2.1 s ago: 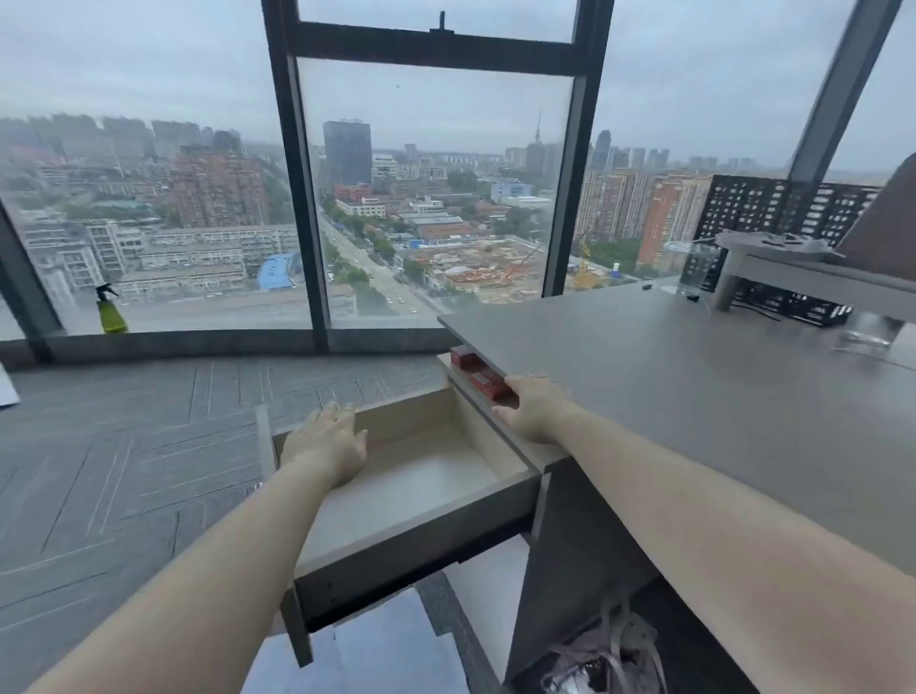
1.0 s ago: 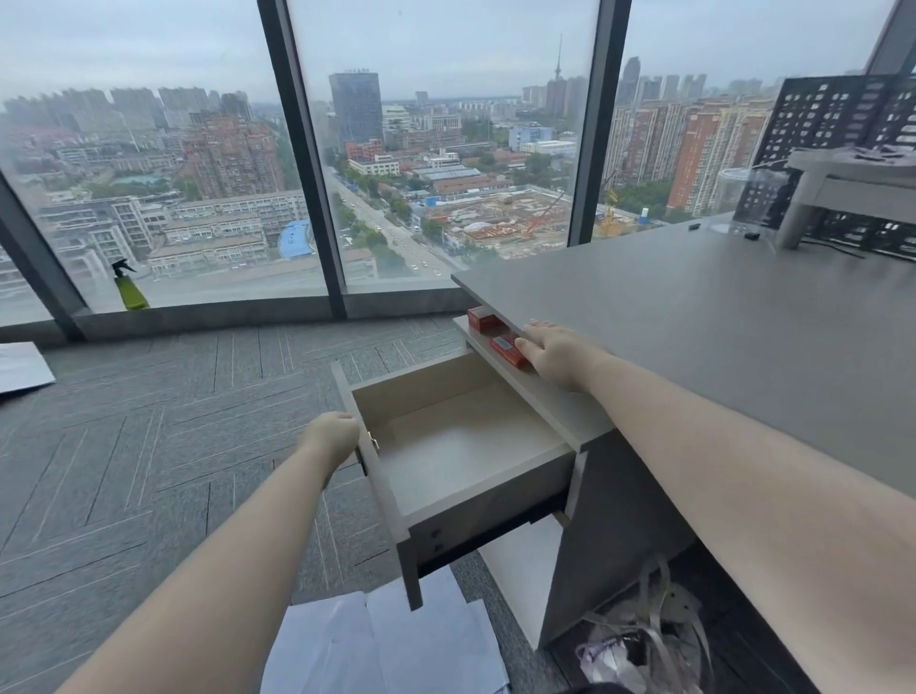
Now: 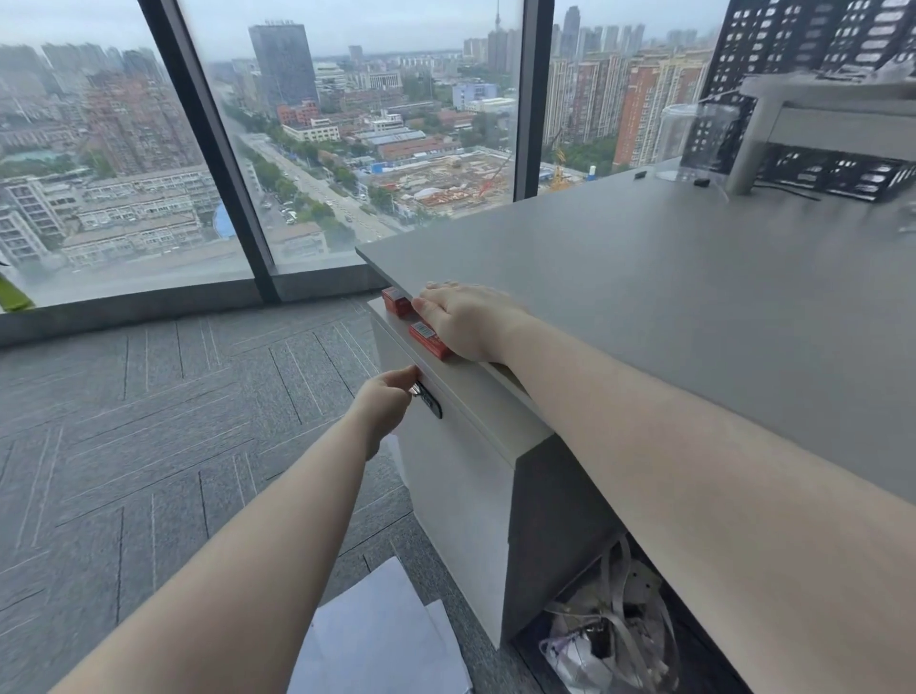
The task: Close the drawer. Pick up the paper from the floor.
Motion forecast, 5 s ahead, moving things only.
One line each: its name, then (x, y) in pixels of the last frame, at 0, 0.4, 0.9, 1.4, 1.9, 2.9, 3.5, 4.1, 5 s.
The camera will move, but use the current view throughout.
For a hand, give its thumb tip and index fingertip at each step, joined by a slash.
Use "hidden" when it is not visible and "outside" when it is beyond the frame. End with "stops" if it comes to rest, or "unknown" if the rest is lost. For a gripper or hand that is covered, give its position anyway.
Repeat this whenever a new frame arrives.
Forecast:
stack of white paper sheets: (379, 640) (379, 640) (379, 640) (379, 640) (379, 640) (379, 640) (379, 640) outside outside
left hand: (397, 409)/(422, 370) (407, 404)/(410, 375) (411, 390)/(409, 399) (402, 392)/(408, 399) (398, 391)/(408, 395) (286, 530)/(282, 525) (286, 693)/(266, 674) outside (308, 692)/outside
right hand: (415, 297)/(421, 298) (415, 297)/(420, 299) (416, 299)/(424, 306) (412, 303)/(425, 309) (412, 308)/(427, 314) (328, 482)/(332, 464) (383, 637)/(396, 609) (409, 670)/(439, 612) (386, 683)/(397, 669)

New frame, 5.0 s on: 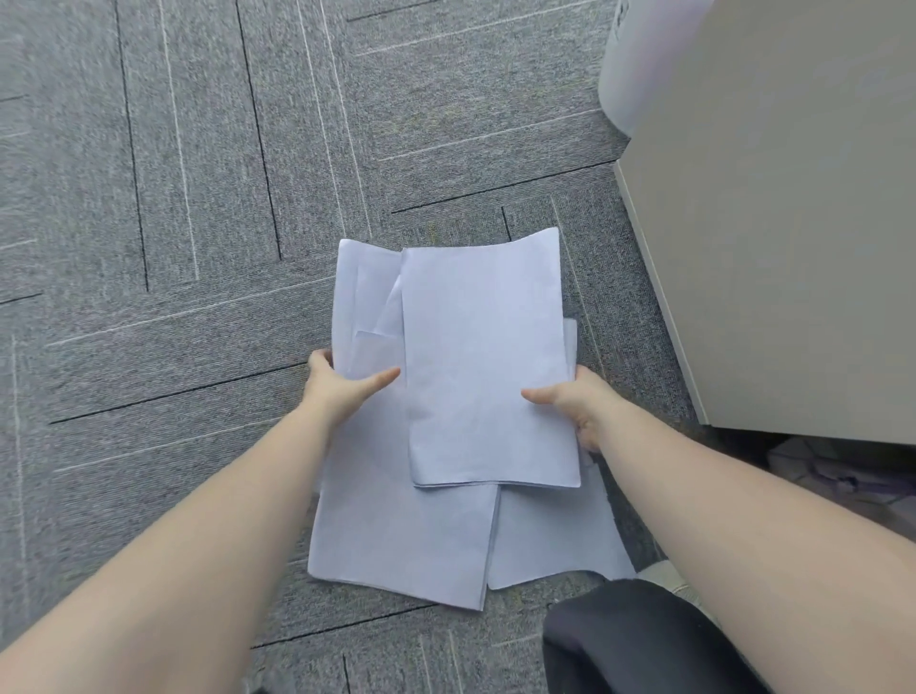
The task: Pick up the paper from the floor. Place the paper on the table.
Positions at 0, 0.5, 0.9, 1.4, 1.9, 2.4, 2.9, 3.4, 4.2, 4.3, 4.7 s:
stack of white paper sheets: (458, 418) (480, 406) hidden hidden hidden hidden hidden hidden hidden hidden hidden
left hand: (401, 369)/(345, 357) (430, 379)/(426, 366) (360, 173)/(345, 150) unknown
right hand: (517, 400)/(530, 383) (520, 394)/(537, 369) (533, 193)/(550, 163) unknown

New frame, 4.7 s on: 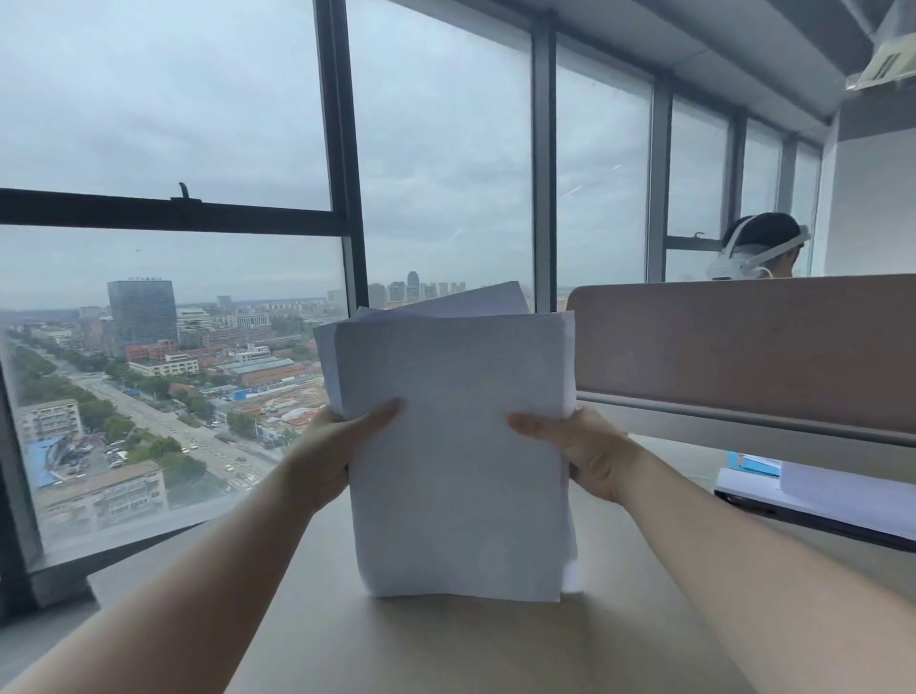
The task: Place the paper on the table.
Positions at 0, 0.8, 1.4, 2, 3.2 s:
stack of white paper sheets: (458, 448) (457, 446) (465, 438) (461, 436) (491, 536)
left hand: (403, 418)/(411, 404) (375, 321)/(376, 327) (404, 436)/(397, 451) (408, 479)/(416, 480) (409, 514)/(419, 516)
right hand: (511, 435)/(496, 413) (487, 354)/(511, 327) (497, 448)/(505, 433) (492, 483)/(493, 482) (562, 533)/(551, 545)

